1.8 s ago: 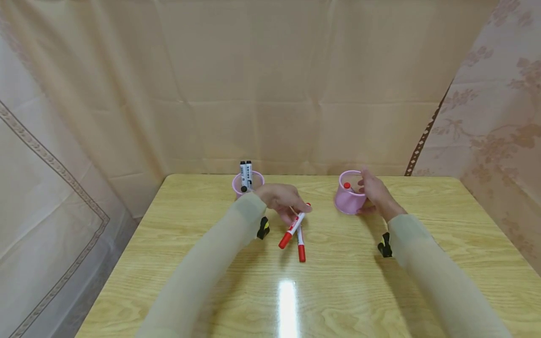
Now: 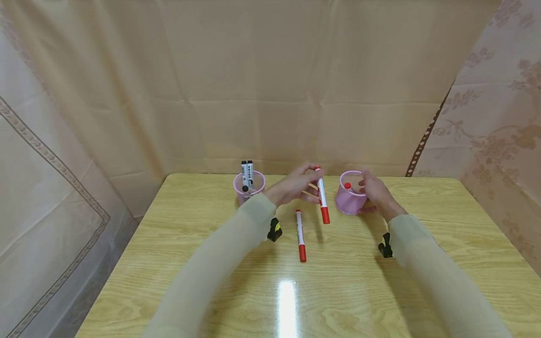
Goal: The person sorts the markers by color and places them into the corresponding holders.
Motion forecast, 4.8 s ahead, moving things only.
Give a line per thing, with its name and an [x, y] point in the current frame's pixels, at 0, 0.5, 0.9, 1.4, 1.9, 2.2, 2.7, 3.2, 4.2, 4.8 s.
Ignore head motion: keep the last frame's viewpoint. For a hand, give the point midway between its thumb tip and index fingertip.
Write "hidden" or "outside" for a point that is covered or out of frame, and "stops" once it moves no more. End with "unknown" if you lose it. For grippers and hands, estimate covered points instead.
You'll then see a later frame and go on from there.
white marker with red cap: [322, 195] [320, 190] [327, 184] [335, 170] [338, 161] [342, 162] [344, 169] [348, 172] [347, 177] [350, 185]
left hand: [323, 172] [323, 170] [326, 162] [332, 148] [332, 140] [336, 141] [341, 148] [348, 153] [347, 161] [354, 170]

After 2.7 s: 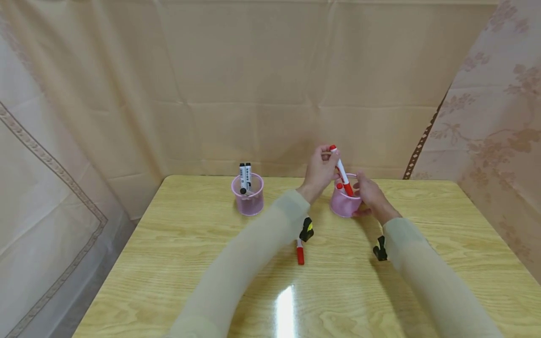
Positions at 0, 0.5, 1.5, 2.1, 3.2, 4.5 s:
white marker with red cap: [341, 171] [346, 174] [345, 179] [347, 187] [347, 187] [350, 183]
left hand: [338, 151] [345, 156] [345, 163] [351, 172] [347, 174] [346, 175]

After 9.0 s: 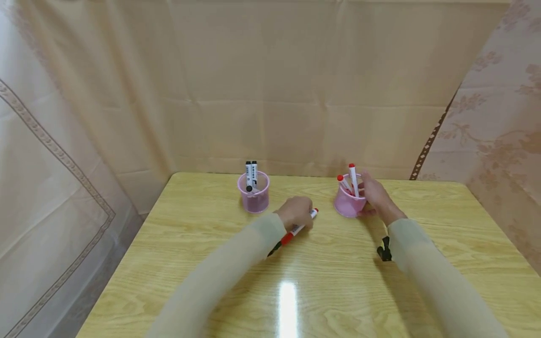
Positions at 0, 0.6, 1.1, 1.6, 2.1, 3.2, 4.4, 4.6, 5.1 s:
white marker with red cap: [299, 227] [318, 201] [339, 182] [355, 170] [355, 178] [346, 169] [347, 178] [345, 180] [348, 183]
left hand: [309, 221] [332, 191] [349, 172] [363, 155] [364, 165] [349, 154] [353, 169] [350, 171] [348, 184]

